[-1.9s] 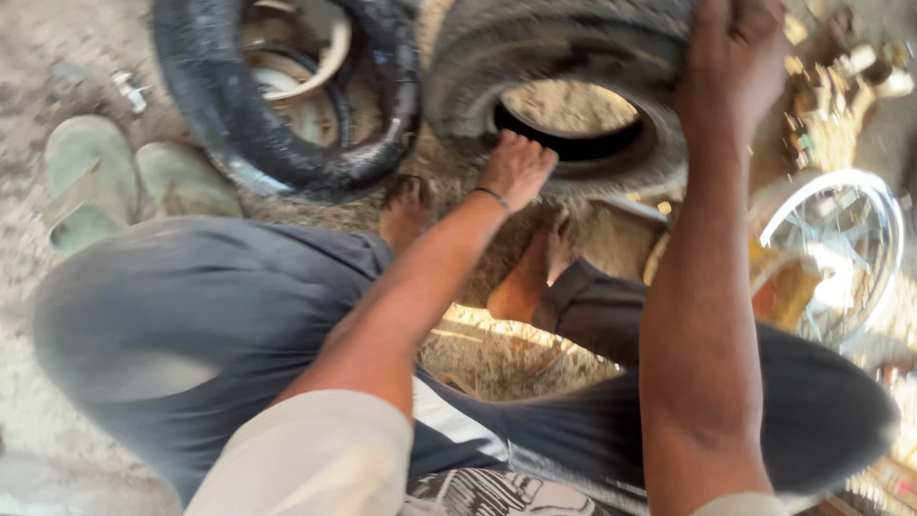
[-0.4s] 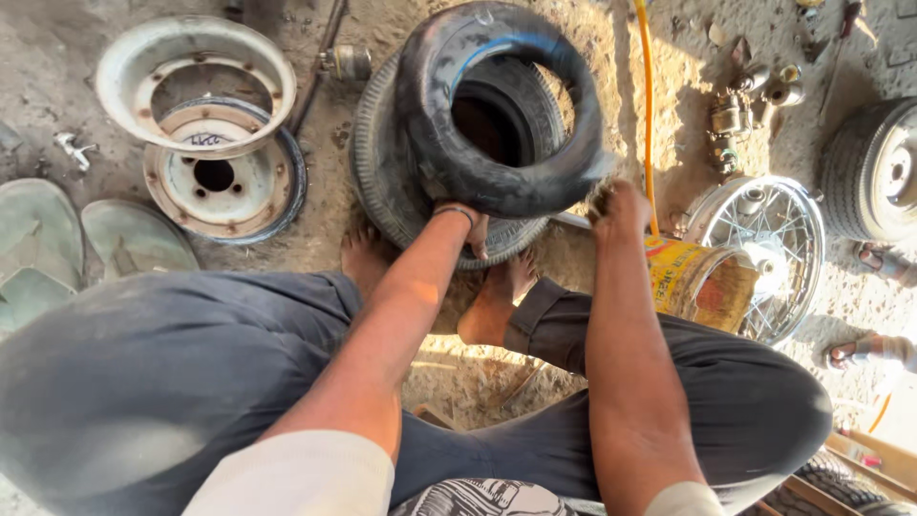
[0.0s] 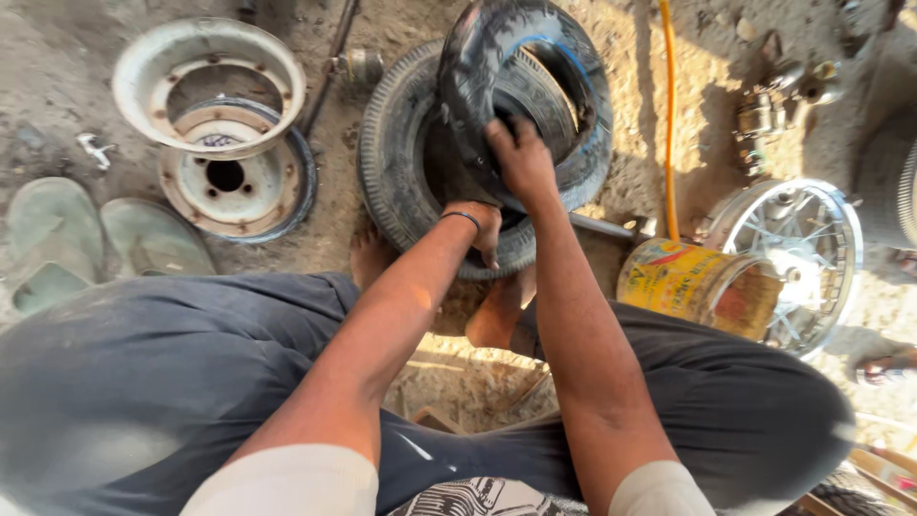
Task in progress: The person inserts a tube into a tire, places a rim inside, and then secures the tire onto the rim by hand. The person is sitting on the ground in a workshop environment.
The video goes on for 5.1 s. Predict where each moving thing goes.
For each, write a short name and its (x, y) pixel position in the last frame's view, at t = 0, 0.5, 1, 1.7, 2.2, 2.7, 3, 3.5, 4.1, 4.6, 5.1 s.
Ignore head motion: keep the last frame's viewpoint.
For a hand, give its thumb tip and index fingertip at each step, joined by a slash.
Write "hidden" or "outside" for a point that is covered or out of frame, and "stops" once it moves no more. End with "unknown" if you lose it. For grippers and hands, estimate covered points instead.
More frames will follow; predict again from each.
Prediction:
small gray-black tire: (466, 155) (465, 187) (477, 209) (477, 209) (477, 209) (477, 209) (477, 209) (499, 209) (484, 218) (501, 233) (495, 230)
black inner tube: (524, 103) (531, 110) (540, 132) (553, 158) (549, 161) (534, 164) (532, 173) (528, 191) (511, 193) (511, 184) (498, 190)
left hand: (491, 269)/(487, 229) (489, 293)/(472, 254) (470, 185)/(454, 147) (569, 122)/(558, 107) unknown
right hand: (492, 128)/(512, 118) (463, 207)/(480, 180) (469, 230)/(485, 200) (448, 228)/(445, 201) (457, 232)/(459, 202) (450, 241)/(451, 225) (458, 221)/(466, 209) (446, 234)/(457, 222) (431, 202)/(447, 214) (450, 278)/(470, 251) (443, 233)/(460, 232)

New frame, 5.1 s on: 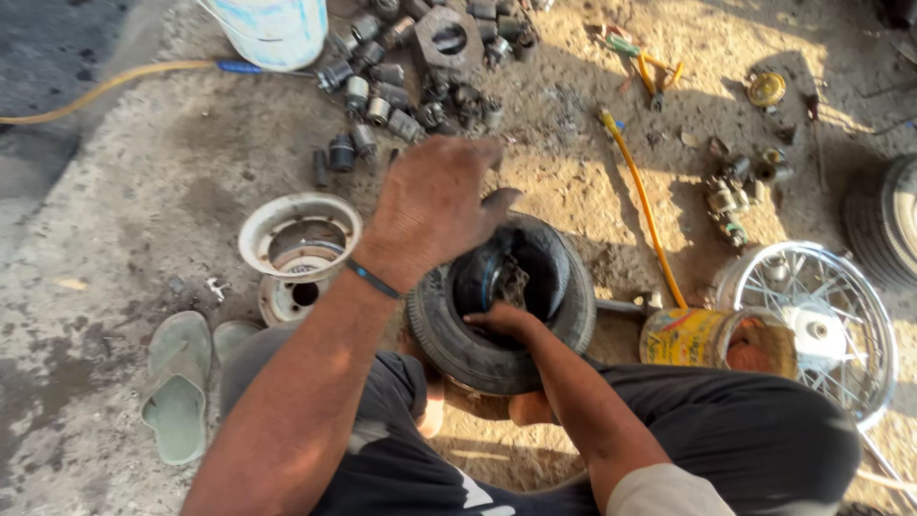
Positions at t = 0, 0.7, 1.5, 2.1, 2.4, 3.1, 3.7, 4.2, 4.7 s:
small gray-black tire: (502, 302) (470, 299) (483, 301) (501, 305) (496, 302) (497, 286) (503, 281) (501, 283) (507, 274)
black inner tube: (502, 280) (487, 282) (481, 285) (503, 294) (497, 281) (495, 263) (479, 284) (475, 287) hidden
left hand: (508, 202)/(481, 171) (516, 214)/(489, 184) (505, 217)/(475, 192) (530, 221)/(504, 192) (530, 227)/(501, 195) (522, 195)/(503, 156) (525, 190)/(508, 144) (534, 191)/(513, 145) (521, 205)/(502, 169)
right hand: (463, 321)/(478, 321) (456, 336)/(470, 323) (446, 321)/(466, 323) (471, 312)/(475, 298) (462, 284)/(476, 282) (451, 309)/(462, 308) (479, 331)/(502, 316) (468, 318)/(482, 318) (474, 270)/(485, 259)

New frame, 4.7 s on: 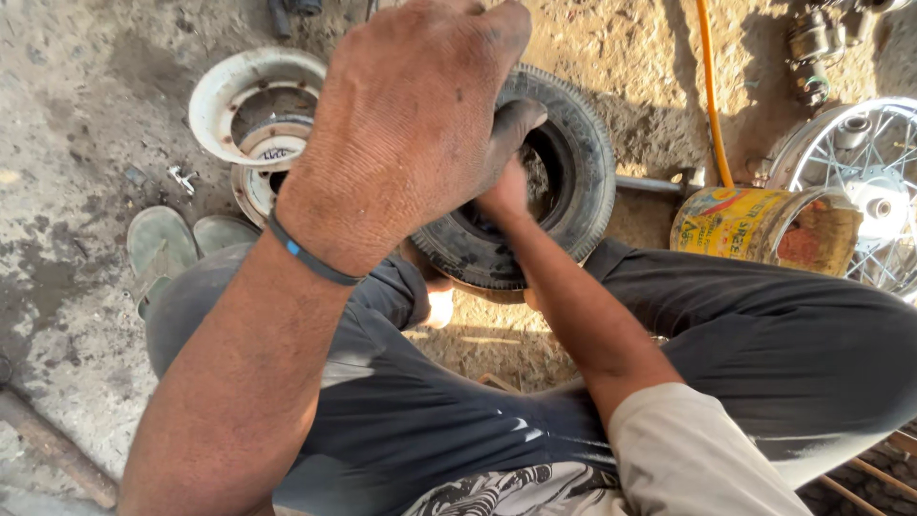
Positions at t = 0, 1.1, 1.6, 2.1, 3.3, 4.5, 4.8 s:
small gray-black tire: (509, 179) (523, 167) (523, 170) (523, 166) (551, 61) (504, 220) (522, 219)
yellow-orange air hose: (709, 89) (709, 89) (709, 89) (709, 89) outside (810, 320) (868, 381)
left hand: (527, 109)/(496, 46) (574, 86)/(558, 22) (565, 101)/(539, 44) (555, 101)/(525, 46) (493, 180)/(514, 123) (500, 242)/(489, 221) (498, 250)/(499, 234)
right hand: (470, 162)/(484, 146) (442, 161)/(449, 154) (439, 172)/(447, 163) (422, 248)/(434, 222) (748, 51)/(757, 70) (568, 225)/(571, 191) (502, 270)/(516, 251)

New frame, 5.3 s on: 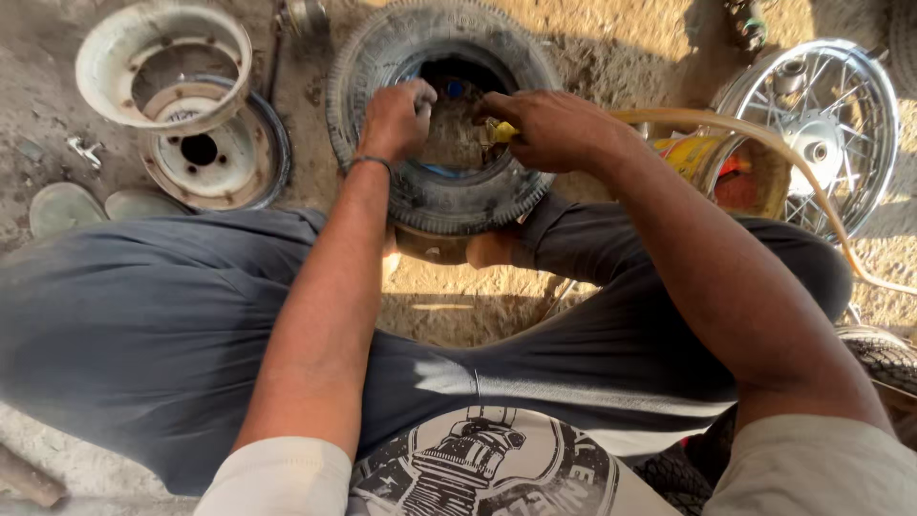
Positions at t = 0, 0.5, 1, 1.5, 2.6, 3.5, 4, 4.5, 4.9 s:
yellow-orange air hose: (630, 116) (555, 74) (571, 67) (561, 76) (584, 135) (596, 146) (595, 139) (554, 60) (554, 60)
left hand: (429, 105)/(433, 95) (475, 155)/(471, 148) (466, 136)/(464, 126) (467, 126)/(467, 115) (466, 135)/(475, 120) (467, 137)/(469, 129) (464, 220)/(442, 187) (392, 249)/(422, 186) (395, 227)/(429, 171)
right hand: (516, 146)/(479, 118) (469, 144)/(458, 107) (469, 79)/(483, 78) (469, 118)/(483, 117) (467, 123)/(486, 127) (466, 131)/(487, 133) (576, 65)/(596, 55) (524, 92)/(563, 71) (507, 98)/(565, 45)

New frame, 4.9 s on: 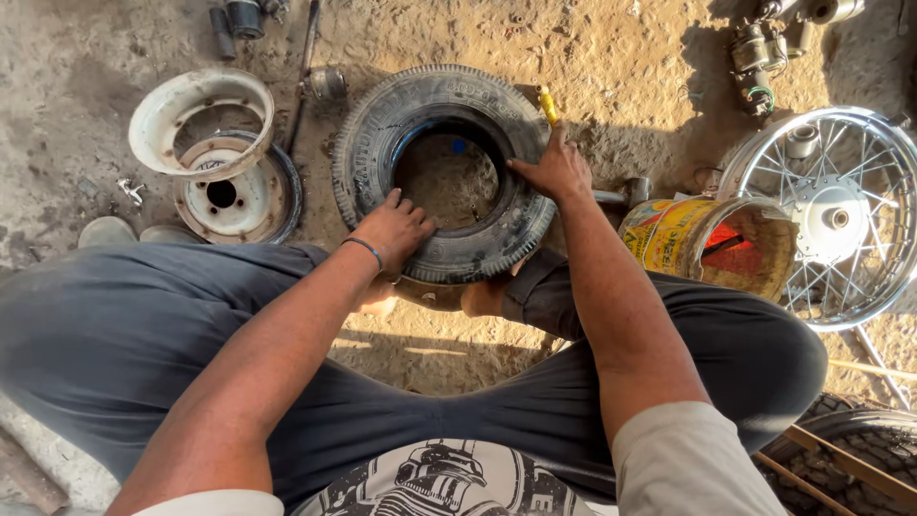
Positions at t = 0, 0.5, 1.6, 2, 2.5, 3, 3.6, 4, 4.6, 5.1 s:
small gray-black tire: (444, 172) (442, 165) (452, 154) stops
white open-center rim half: (201, 123) (201, 123) (229, 136) (356, 88) (478, 182) (471, 171) (455, 180) stops
left hand: (394, 270)/(432, 221) (373, 224)/(408, 204) (277, 153)/(275, 161) (388, 96)/(398, 61) (452, 187)/(471, 112) (429, 171)/(442, 135) (415, 166)/(438, 138) (422, 167)/(441, 137) (414, 165)/(435, 143) (409, 166)/(436, 141)
right hand: (512, 164)/(569, 123) (504, 182)/(540, 194) (512, 181)/(545, 164) (496, 123)/(509, 141) (502, 183)/(490, 146) (529, 162)/(516, 147) (483, 169)/(482, 138) (481, 173)/(483, 148) (484, 171)/(477, 152) (479, 172)/(477, 159)

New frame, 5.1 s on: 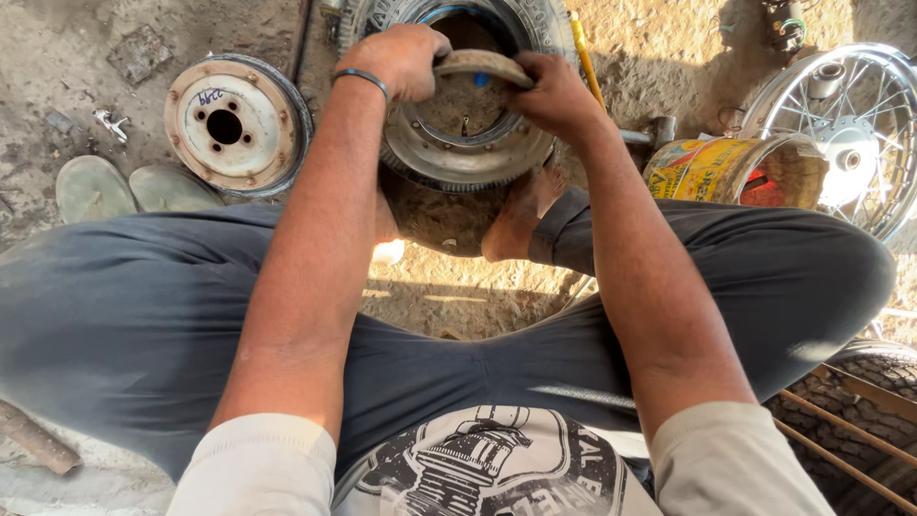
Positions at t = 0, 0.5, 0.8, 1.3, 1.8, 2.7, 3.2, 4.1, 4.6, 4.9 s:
white open-center rim half: (466, 112) (462, 99) (479, 64) (466, 36) (464, 33) (441, 22) (447, 29) (458, 72) stops
metal pipe-handled hammer: (639, 136) (639, 136) (639, 136) (639, 136) (639, 136) (621, 103) (601, 9) (436, 11) outside (467, 22)
left hand: (415, 88)/(445, 57) (391, 72)/(425, 27) (430, 43)/(431, 5) (409, 29)/(400, 7) (391, 27)/(389, 9) (449, 87)/(448, 97) (462, 94)/(464, 105) (406, 49)/(337, 16) (410, 58)/(342, 20) (397, 57)/(336, 26)
right hand: (499, 96)/(496, 80) (519, 122)/(526, 114) (544, 86)/(545, 85) (514, 65)/(548, 24) (508, 49)/(545, 9) (596, 92)/(592, 107) (622, 1)/(604, 8) (446, 64)/(461, 59) outside (451, 89)/(470, 109)

